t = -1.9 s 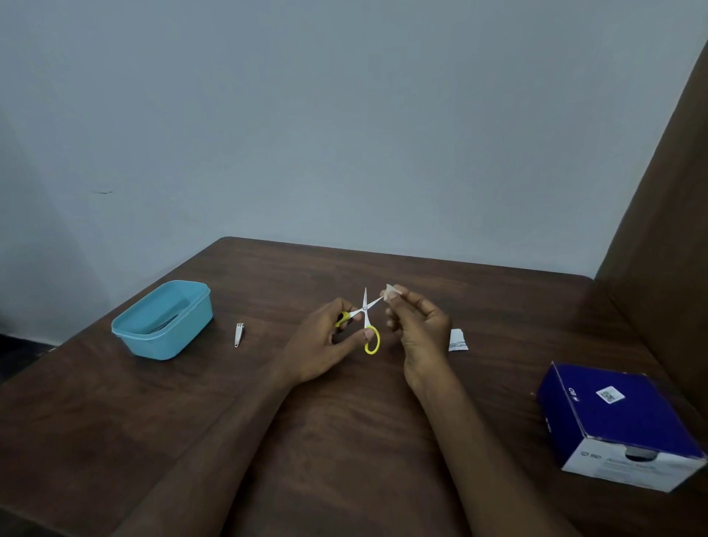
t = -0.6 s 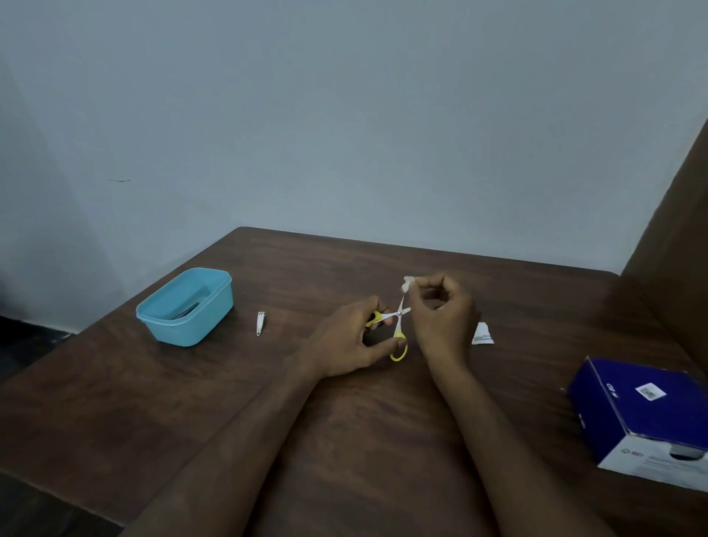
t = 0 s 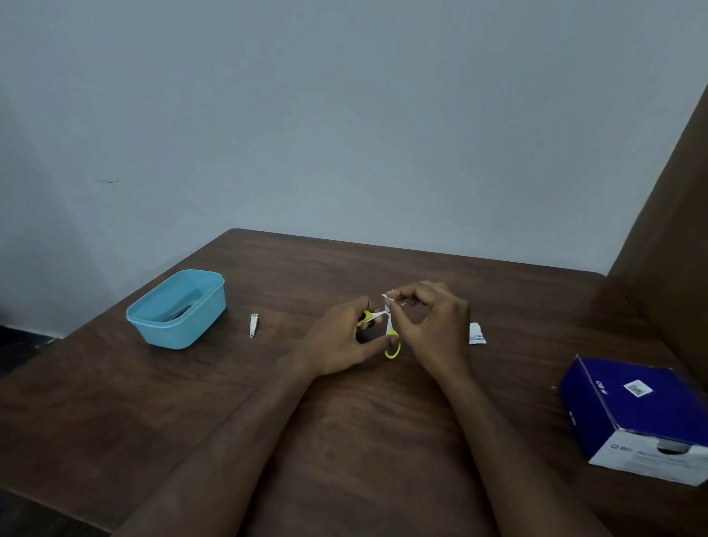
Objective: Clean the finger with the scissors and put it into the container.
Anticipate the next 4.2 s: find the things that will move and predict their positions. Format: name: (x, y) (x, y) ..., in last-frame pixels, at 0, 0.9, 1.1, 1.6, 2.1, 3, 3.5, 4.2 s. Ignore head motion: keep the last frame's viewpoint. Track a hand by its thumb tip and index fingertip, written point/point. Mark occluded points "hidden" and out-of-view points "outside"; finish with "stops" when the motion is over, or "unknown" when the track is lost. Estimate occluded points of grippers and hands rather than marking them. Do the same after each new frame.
small white alcohol wipe: (387, 300) (379, 299) (385, 296) (396, 299) (410, 282) (404, 298) (384, 295) (399, 285)
left hand: (395, 337)/(374, 324) (394, 333)/(378, 321) (395, 335)/(369, 327) (394, 332)/(366, 324) (393, 332)/(364, 326) (394, 330)/(359, 324) (393, 333)/(359, 329) (396, 342)/(364, 333)
right hand: (392, 302)/(392, 299) (393, 311)/(388, 291) (392, 302)/(394, 285) (401, 302)/(405, 289) (412, 290)/(421, 274) (406, 297)/(411, 294) (386, 304)/(393, 285) (400, 283)/(404, 285)

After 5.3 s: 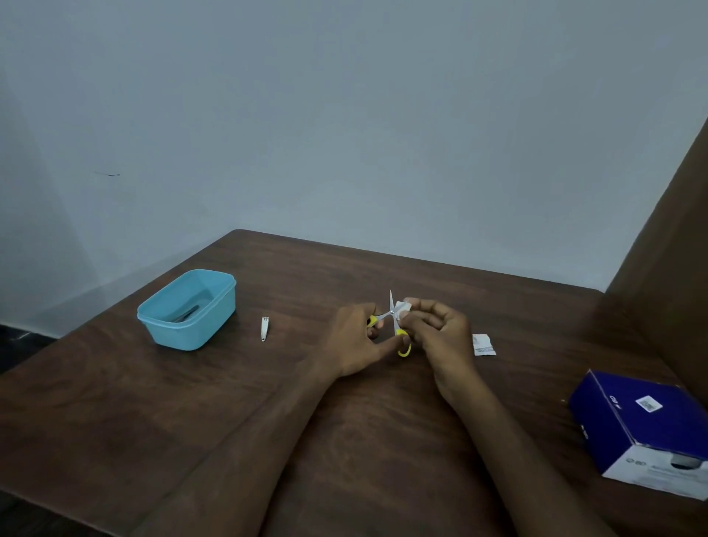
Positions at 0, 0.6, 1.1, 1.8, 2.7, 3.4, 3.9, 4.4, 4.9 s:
small white alcohol wipe: (403, 309) (401, 305) (393, 312) (395, 308) (425, 294) (408, 304) (421, 296) (396, 305) (391, 319)
left hand: (403, 337)/(372, 334) (408, 340)/(371, 338) (412, 347)/(394, 336) (415, 342)/(385, 340) (414, 343)/(362, 337) (413, 342)/(364, 337) (413, 341)/(363, 335) (411, 343)/(365, 343) (400, 334)/(366, 333)
right hand: (405, 318)/(406, 305) (398, 308)/(411, 318) (393, 312)/(399, 312) (411, 320)/(401, 308) (425, 293)/(435, 303) (409, 303)/(417, 311) (421, 295)/(428, 303) (398, 306)/(406, 311) (388, 320)/(401, 327)

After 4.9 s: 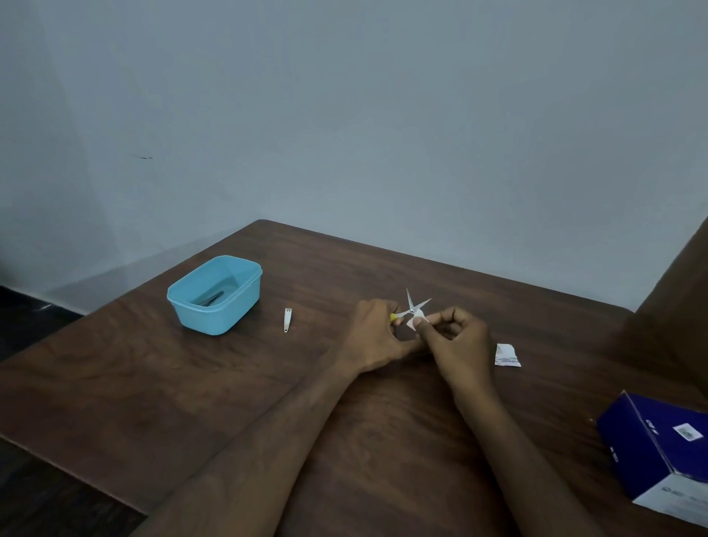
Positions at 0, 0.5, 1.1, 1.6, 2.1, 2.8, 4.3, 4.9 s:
small yellow-handled scissors: (409, 313) (425, 311) (415, 314) (419, 306) (420, 316) (422, 310) (422, 287) (407, 297)
small white alcohol wipe: (416, 320) (445, 309) (418, 310) (419, 314) (420, 311) (421, 301) (422, 311) (421, 308)
left hand: (425, 336)/(390, 332) (410, 312)/(411, 327) (411, 310)/(408, 328) (404, 303)/(408, 316) (410, 311)/(410, 326) (408, 303)/(410, 323) (402, 293)/(416, 295) (405, 292)/(405, 301)
right hand: (413, 321)/(426, 329) (445, 308)/(456, 318) (430, 325)/(424, 313) (424, 319)/(422, 314) (425, 321)/(424, 317) (428, 316)/(427, 311) stops

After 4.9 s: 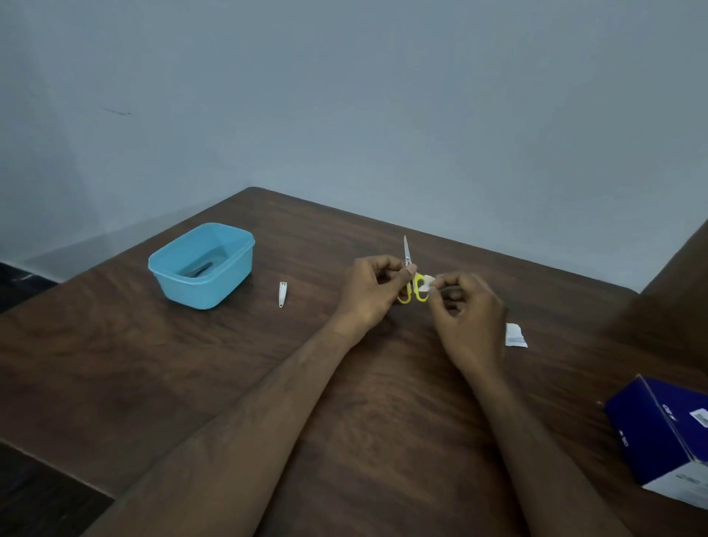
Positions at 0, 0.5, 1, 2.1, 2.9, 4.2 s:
small white alcohol wipe: (427, 283) (431, 282) (423, 291) (452, 285) (424, 291) (434, 290)
left hand: (410, 267)/(409, 276) (409, 264)/(409, 270) (414, 267)/(414, 276) (417, 265)/(419, 273) (420, 265)/(424, 271) (415, 276)/(417, 276)
right hand: (433, 289)/(434, 289) (435, 288)/(438, 281) (419, 292)/(430, 287) (453, 284)/(466, 278) (422, 290)/(439, 275) (435, 296)/(435, 287)

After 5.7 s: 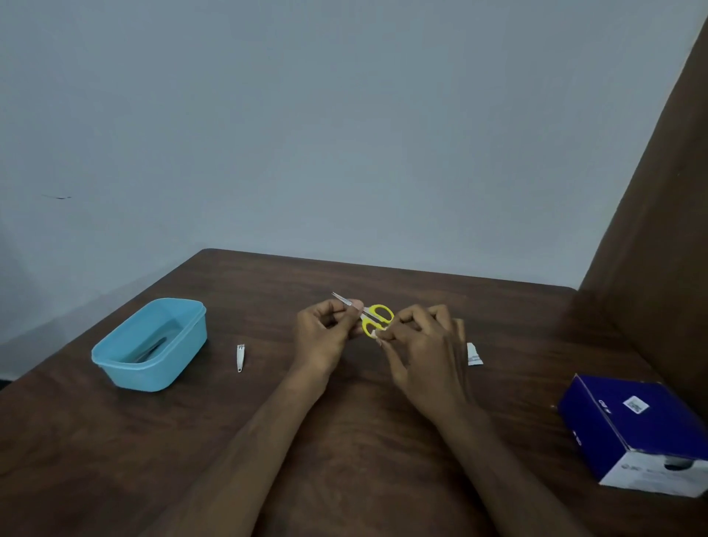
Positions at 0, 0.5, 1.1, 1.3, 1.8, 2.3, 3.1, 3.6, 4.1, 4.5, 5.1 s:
small yellow-handled scissors: (367, 314) (375, 322) (386, 309) (380, 310) (355, 305) (387, 328) (388, 340) (389, 339) (392, 336) (397, 344) (386, 325)
small white alcohol wipe: (376, 334) (388, 319) (398, 312) (389, 316) (376, 318) (398, 314) (403, 317) (403, 318) (408, 318) (420, 303) (409, 314)
left hand: (359, 307)/(362, 313) (374, 309)/(378, 308) (379, 315)/(376, 316) (375, 308)/(384, 317) (351, 303)/(365, 305) (382, 319)/(392, 332) (398, 332)/(393, 342) (399, 333)/(389, 344) (399, 335)/(386, 340) (404, 344)/(390, 346) (398, 350)/(381, 334)
right hand: (380, 337)/(386, 340) (391, 323)/(392, 326) (404, 319)/(409, 326) (400, 318)/(400, 327) (387, 323)/(386, 323) (405, 315)/(407, 309) (403, 316)/(413, 307) (402, 317)/(409, 310) (410, 311)/(416, 312) (424, 298)/(429, 302) (411, 313)/(415, 314)

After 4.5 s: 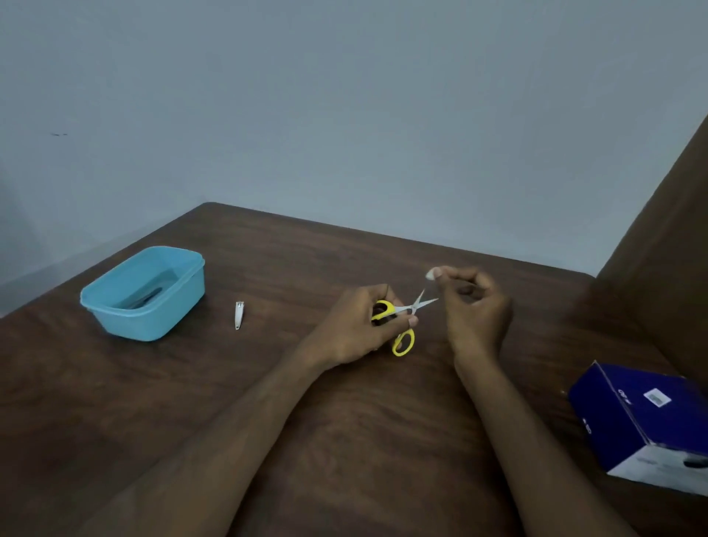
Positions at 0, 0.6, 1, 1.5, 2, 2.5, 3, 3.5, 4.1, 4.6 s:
small yellow-handled scissors: (405, 314) (395, 294) (390, 294) (387, 295) (393, 293) (363, 267) (348, 270) (357, 279) (380, 287) (369, 285)
small white alcohol wipe: (433, 273) (420, 284) (399, 296) (390, 290) (403, 273) (415, 286) (413, 282) (407, 284) (388, 289) (380, 295)
left hand: (412, 315)/(396, 317) (404, 322)/(388, 304) (401, 318)/(388, 302) (396, 316)/(387, 304) (402, 312)/(394, 298) (383, 277)/(389, 269) (334, 238)/(364, 276) (354, 261)/(376, 276) (378, 275)/(380, 286) (364, 270)/(369, 282)
right hand: (438, 269)/(443, 273) (423, 284)/(427, 285) (401, 296)/(403, 293) (394, 299)/(393, 290) (411, 281)/(407, 278) (410, 289)/(416, 282) (417, 280)/(418, 281) (405, 283)/(409, 286) (391, 295)/(395, 293) (385, 305)/(391, 306)

